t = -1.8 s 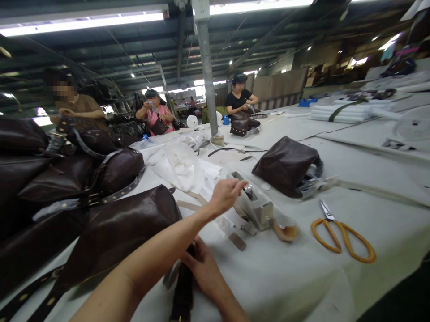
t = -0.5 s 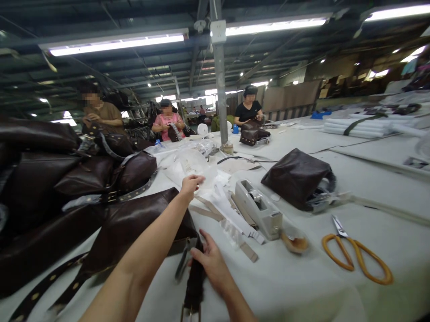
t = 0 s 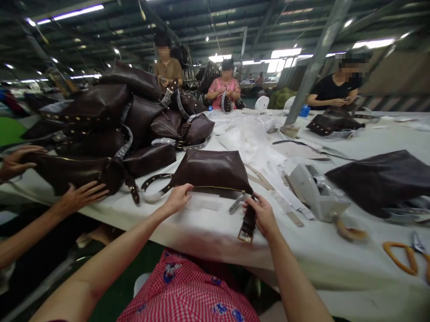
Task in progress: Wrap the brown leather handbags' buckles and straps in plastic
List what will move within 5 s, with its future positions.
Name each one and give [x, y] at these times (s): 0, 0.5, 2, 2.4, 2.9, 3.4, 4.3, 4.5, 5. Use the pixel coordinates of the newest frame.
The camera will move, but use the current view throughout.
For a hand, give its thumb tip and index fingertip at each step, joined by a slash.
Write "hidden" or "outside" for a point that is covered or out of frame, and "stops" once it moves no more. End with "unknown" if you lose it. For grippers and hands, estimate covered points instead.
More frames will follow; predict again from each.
brown leather handbag with gold zipper: [212, 171] [209, 170] [213, 170] [214, 170] [214, 169] [216, 168] [220, 168] stops
clear plastic sleeve: [200, 202] [213, 206] [222, 248] [222, 252] [214, 250] [215, 253] [222, 252] stops
left hand: [189, 196]/[195, 191] [209, 204]/[210, 198] [223, 246]/[221, 249] [222, 248]/[225, 248] [214, 249]/[211, 252] [217, 252]/[213, 251] [226, 251]/[227, 249] [226, 248]/[229, 248] [230, 241]/[232, 243]
right hand: [247, 197]/[250, 193] [248, 203]/[249, 204] [235, 217]/[237, 217] [229, 231]/[236, 226] [228, 234]/[238, 222] [230, 238]/[237, 220] [230, 236]/[235, 227] [231, 235]/[234, 227] [234, 230]/[232, 226]

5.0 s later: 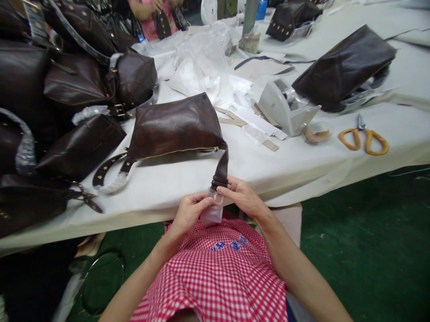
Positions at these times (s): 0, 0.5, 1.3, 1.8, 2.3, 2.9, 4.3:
left hand: [215, 200]/[218, 199] [214, 201]/[217, 198] [219, 201]/[220, 196] [216, 197]/[219, 186] [213, 188]/[206, 182] [210, 190]/[208, 184] [214, 196]/[215, 194]
right hand: [216, 189]/[214, 184] [219, 178]/[219, 179] [219, 177]/[224, 182] [219, 178]/[224, 182] [219, 176]/[224, 181] [217, 179]/[224, 183] [217, 178]/[221, 180]

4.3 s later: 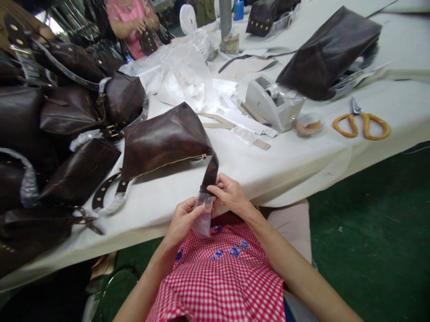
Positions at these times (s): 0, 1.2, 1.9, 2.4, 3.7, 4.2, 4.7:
left hand: [207, 208]/[210, 205] [202, 199]/[208, 202] [201, 194]/[203, 197] [202, 191]/[201, 195] [205, 193]/[203, 193] [205, 192]/[200, 195] [206, 192]/[201, 196]
right hand: [208, 188]/[214, 189] [206, 193]/[207, 186] [206, 195]/[206, 189] [211, 201]/[214, 197] [210, 198]/[208, 196] [211, 201]/[214, 195] [213, 201]/[216, 198]

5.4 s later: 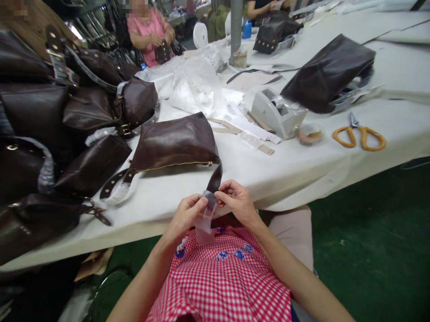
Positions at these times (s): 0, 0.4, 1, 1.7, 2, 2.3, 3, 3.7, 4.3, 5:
brown leather handbag with gold zipper: [176, 144] [175, 146] [175, 145] [177, 145] [178, 145] [177, 145] [171, 149] [168, 149] stops
clear plastic sleeve: [206, 220] [204, 220] [203, 217] [207, 217] [209, 218] [209, 219] [236, 226] [233, 226] [213, 227] [205, 219]
left hand: [211, 198]/[210, 206] [211, 198]/[212, 204] [211, 192]/[210, 197] [213, 191]/[209, 193] [215, 192]/[211, 192] [216, 189]/[212, 191] [220, 195]/[222, 195] [218, 196]/[219, 199] [218, 193]/[219, 190] [210, 191]/[214, 192]
right hand: [214, 193]/[220, 193] [215, 182]/[224, 177] [213, 186]/[221, 182] [220, 195]/[221, 202] [219, 195]/[222, 202] [221, 195]/[225, 199] [225, 194]/[229, 195] [224, 193]/[227, 194] [224, 194]/[231, 199] [219, 197]/[220, 193]

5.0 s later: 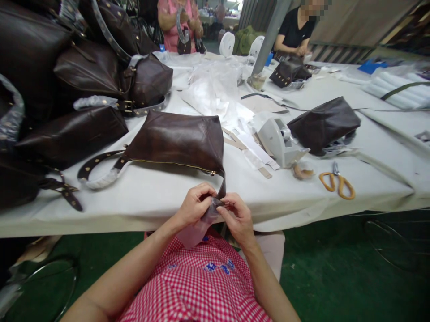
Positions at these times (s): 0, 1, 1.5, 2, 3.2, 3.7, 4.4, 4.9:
clear plastic sleeve: [200, 227] [206, 207] [203, 209] [202, 215] [211, 232] [205, 212] [198, 215] [203, 206]
left hand: [210, 199]/[215, 201] [211, 206]/[213, 211] [212, 204]/[213, 207] [216, 206]/[218, 203] [223, 192]/[222, 196] [221, 187]/[222, 194] [219, 210]/[217, 204] [207, 216]/[209, 208]
right hand: [219, 207]/[220, 204] [217, 204]/[216, 206] [222, 200]/[218, 199] [221, 203]/[219, 207] [232, 193]/[231, 195] [227, 197]/[227, 201] [225, 193]/[224, 198] [224, 183]/[224, 188]

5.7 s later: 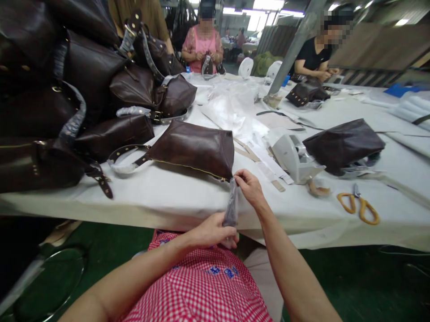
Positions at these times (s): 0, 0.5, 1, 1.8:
clear plastic sleeve: [231, 210] [248, 215] [245, 209] hidden
left hand: [236, 236]/[236, 231] [257, 235]/[258, 234] [250, 224]/[253, 221] [123, 183]/[123, 176]
right hand: [234, 177]/[234, 180] [234, 186]/[239, 193] [238, 182]/[237, 172] [222, 164]/[217, 150]

